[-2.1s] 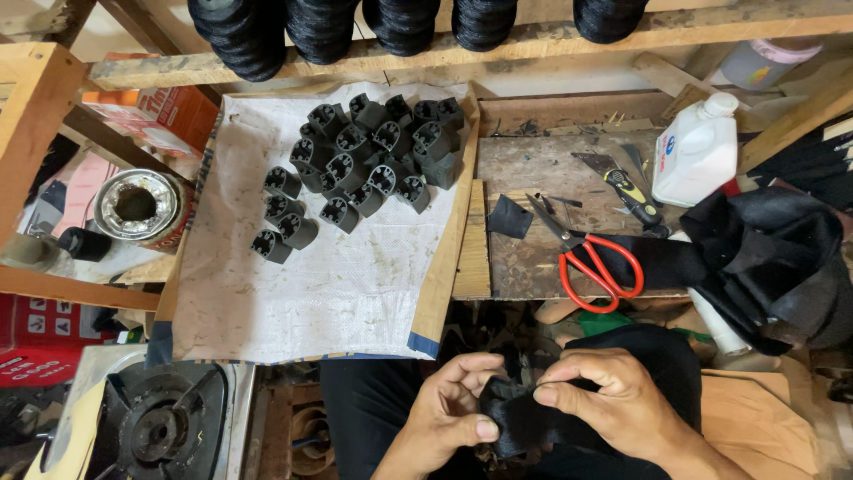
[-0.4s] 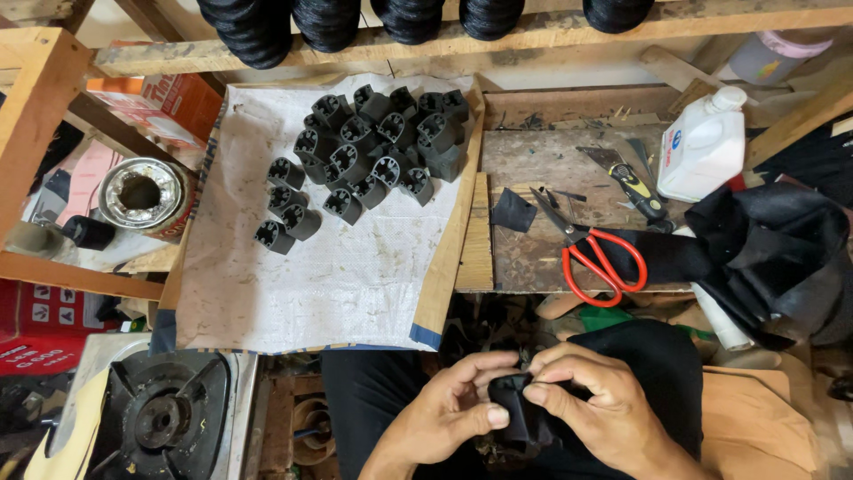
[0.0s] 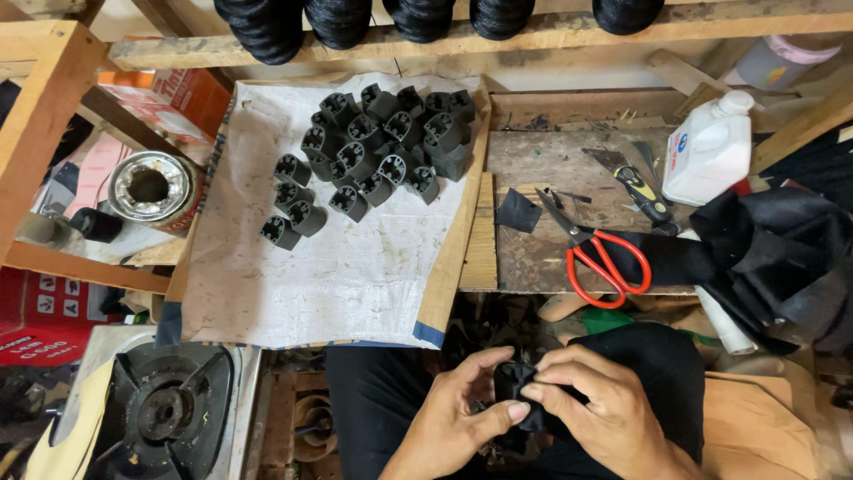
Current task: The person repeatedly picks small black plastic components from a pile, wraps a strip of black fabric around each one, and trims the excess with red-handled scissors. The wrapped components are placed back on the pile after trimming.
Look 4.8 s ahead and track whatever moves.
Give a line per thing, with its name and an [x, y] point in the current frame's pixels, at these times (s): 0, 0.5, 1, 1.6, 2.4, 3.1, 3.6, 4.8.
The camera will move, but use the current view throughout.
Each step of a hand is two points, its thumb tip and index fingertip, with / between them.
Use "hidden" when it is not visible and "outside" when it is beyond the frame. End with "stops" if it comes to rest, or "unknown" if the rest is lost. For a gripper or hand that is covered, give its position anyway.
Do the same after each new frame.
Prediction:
red-handled scissors: [592, 251] [592, 251] [587, 245] [592, 270] [542, 396] [548, 401] [543, 367] [537, 313]
black plastic heel block: [514, 387] [503, 379] [503, 363] [476, 323] [485, 308] [490, 308] [491, 289] [492, 250]
short black fabric strip: [544, 416] [538, 405] [520, 382] [497, 335] [511, 323] [514, 325] [518, 308] [528, 272]
left hand: [523, 412]/[514, 354] [504, 399]/[500, 351] [495, 362]/[497, 334] [474, 326]/[466, 298] [487, 317]/[474, 285] [491, 317]/[480, 288] [494, 298]/[483, 265] [496, 256]/[485, 228]
right hand: [533, 396]/[543, 379] [541, 384]/[544, 375] [588, 295]/[600, 277] [620, 321]/[609, 296] [554, 425]/[538, 416] [555, 431]/[545, 422] [547, 394]/[531, 387] [537, 330]/[528, 345]

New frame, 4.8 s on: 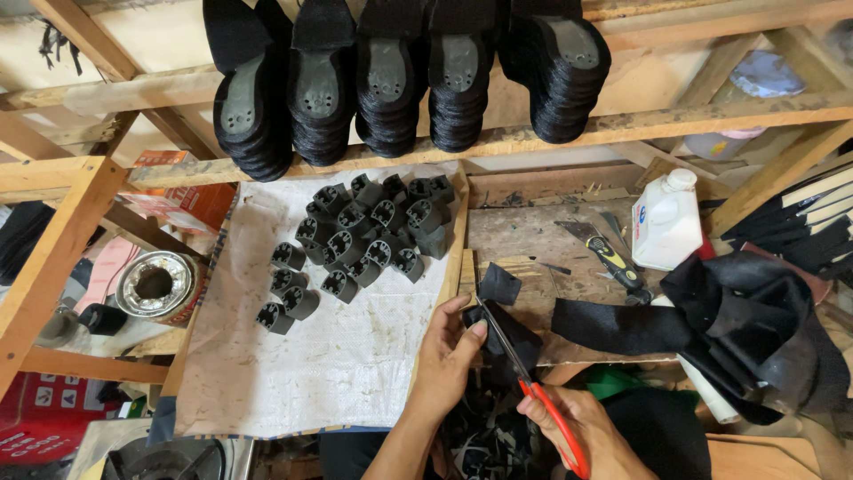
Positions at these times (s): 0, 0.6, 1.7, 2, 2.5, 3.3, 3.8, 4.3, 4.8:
red-handled scissors: [529, 383] [519, 375] [565, 316] [565, 316] [565, 316] [560, 312] [564, 416] [558, 435] [571, 429]
black plastic heel block: [478, 321] [467, 318] [489, 372] [497, 385] [496, 405] [475, 386] [467, 381] [485, 391] [476, 380]
short black fabric strip: [514, 343] [508, 339] [508, 317] stops
left hand: [482, 327]/[471, 300] [467, 322]/[459, 295] [490, 391]/[474, 343] [496, 403]/[485, 357] [481, 401]/[486, 365] [489, 393]/[477, 359] [488, 391]/[470, 352] [505, 406]/[487, 355] [497, 401]/[474, 350]
right hand: [530, 401]/[525, 416] [522, 386]/[522, 404] [505, 405]/[517, 393] [514, 411]/[518, 413] [516, 431]/[521, 400] [571, 338]/[578, 303] [558, 447]/[565, 426] [544, 472]/[564, 414] [557, 463]/[572, 408]

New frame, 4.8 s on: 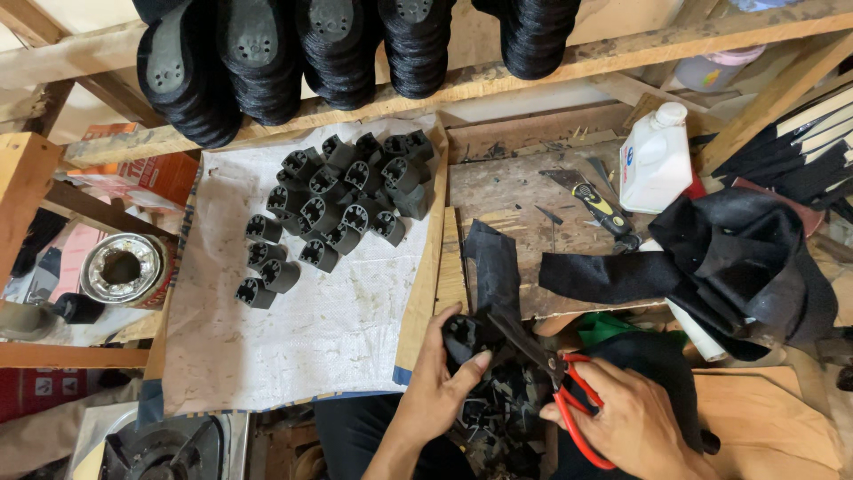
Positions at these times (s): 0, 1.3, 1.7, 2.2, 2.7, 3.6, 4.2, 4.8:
red-handled scissors: [560, 380] [573, 274] [566, 273] [569, 324] [561, 391] [560, 400] [561, 404] [553, 408]
black plastic heel block: [465, 340] [456, 350] [465, 371] [456, 369] [454, 367] [455, 375] [452, 379] [456, 391]
left hand: [487, 358]/[461, 310] [464, 357]/[461, 320] [479, 378]/[478, 350] [474, 384]/[457, 333] [478, 381]/[458, 335] [475, 385]/[467, 344] [466, 390]/[461, 349] [456, 401]/[466, 367]
right hand: [549, 412]/[562, 359] [567, 294]/[603, 292] [563, 293]/[600, 289] [552, 334]/[566, 315] [564, 418]/[570, 357] [574, 429]/[579, 374] [575, 434]/[574, 384] [561, 437]/[559, 389]

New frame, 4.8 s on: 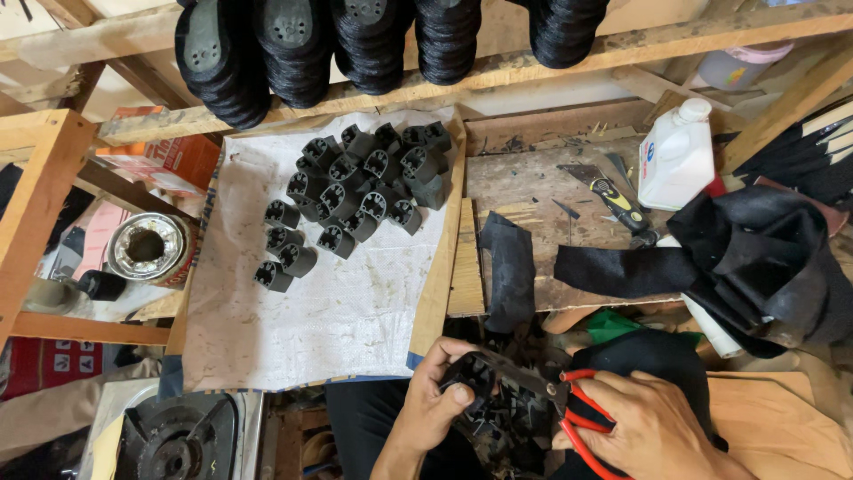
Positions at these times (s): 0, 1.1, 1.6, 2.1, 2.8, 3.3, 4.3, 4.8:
red-handled scissors: [564, 399] [560, 401] [553, 399] [585, 251] [594, 251] stops
black plastic heel block: [468, 379] [471, 385] [482, 384] [485, 386] [505, 396] [517, 397] [517, 387] [503, 371]
left hand: [469, 387]/[478, 356] [455, 385]/[479, 363] [457, 381]/[491, 365] [457, 354]/[491, 358] [482, 361]/[507, 334] [483, 359]/[506, 334] [514, 426]/[498, 338] [516, 399]/[504, 344]
right hand: [571, 429]/[570, 381] [556, 441]/[563, 391] [551, 423]/[564, 390] [587, 273]/[613, 255] [518, 383]/[499, 373] [513, 420]/[498, 366] [529, 412]/[525, 357] [529, 395]/[517, 368]

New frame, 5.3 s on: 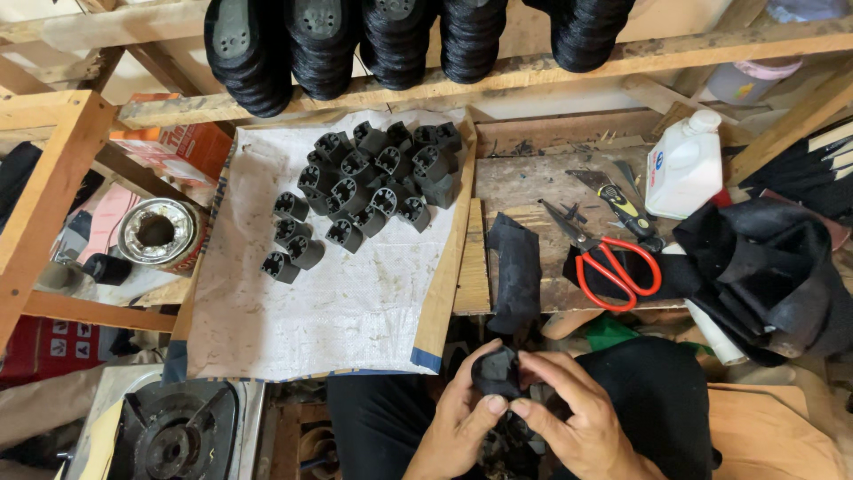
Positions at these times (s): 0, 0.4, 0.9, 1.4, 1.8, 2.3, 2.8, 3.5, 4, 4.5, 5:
red-handled scissors: [601, 255] [601, 255] [592, 254] [604, 355] [561, 388] [555, 398] [564, 389] [560, 394] [573, 390] [566, 387] [574, 358]
black plastic heel block: [497, 373] [501, 383] [470, 355] [461, 339] [475, 344] [481, 358] [470, 355] [480, 372] [474, 352] [470, 358] [477, 361]
left hand: [504, 398]/[499, 346] [498, 396]/[504, 352] [481, 374]/[480, 333] [474, 352]/[469, 317] [488, 361]/[481, 320] [494, 376]/[492, 334] [465, 368]/[478, 329] [472, 382]/[486, 352] [456, 357]/[478, 326] [460, 353]/[481, 326] [488, 364]/[491, 336]
right hand: [519, 405]/[522, 362] [521, 413]/[515, 376] [606, 293]/[616, 253] [584, 369]/[590, 349] [559, 431]/[566, 374] [556, 442]/[558, 390] [559, 433]/[570, 385] [565, 437]/[566, 396] [565, 414]/[572, 387] [554, 410]/[568, 393] [560, 382]/[578, 365]

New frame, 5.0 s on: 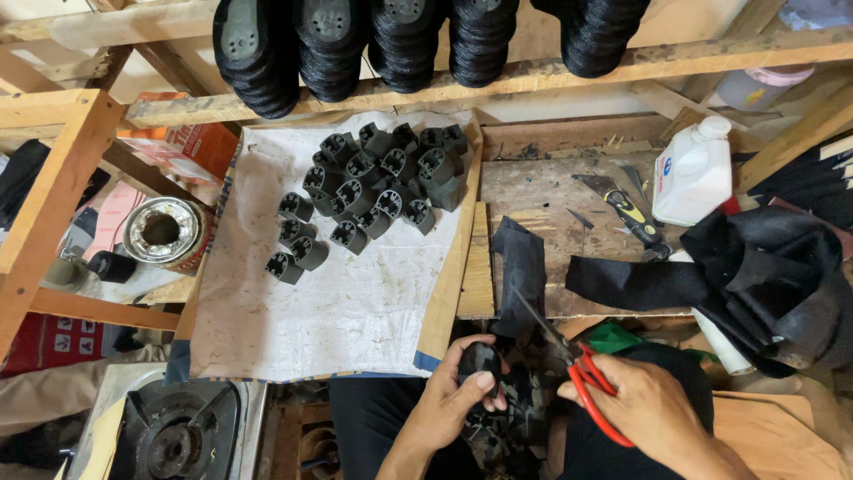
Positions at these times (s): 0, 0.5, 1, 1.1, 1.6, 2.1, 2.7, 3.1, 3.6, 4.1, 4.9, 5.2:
red-handled scissors: [578, 365] [587, 258] stops
black plastic heel block: [480, 365] [490, 379] [505, 403] [508, 407] [515, 411] [512, 398] [521, 380] [519, 382] [519, 382] [524, 369] stops
left hand: [491, 369]/[494, 341] [487, 379]/[503, 352] [471, 376]/[507, 327] [478, 382]/[512, 330] [488, 385]/[519, 333] [492, 397]/[503, 334] [511, 393]/[511, 345] [508, 384]/[511, 349] [527, 384]/[514, 343] [505, 389]/[502, 336] [536, 398]/[513, 351] [522, 382]/[524, 368]
right hand: [563, 388]/[581, 371] [583, 277]/[618, 268] [516, 380]/[499, 380] [516, 383]/[496, 383] [522, 383]/[499, 387] [535, 379]/[505, 372] [539, 367]/[514, 353] [533, 385]/[515, 354] [557, 377]/[522, 349] [536, 395]/[544, 342] [541, 374]/[544, 355] [557, 367]/[527, 373]

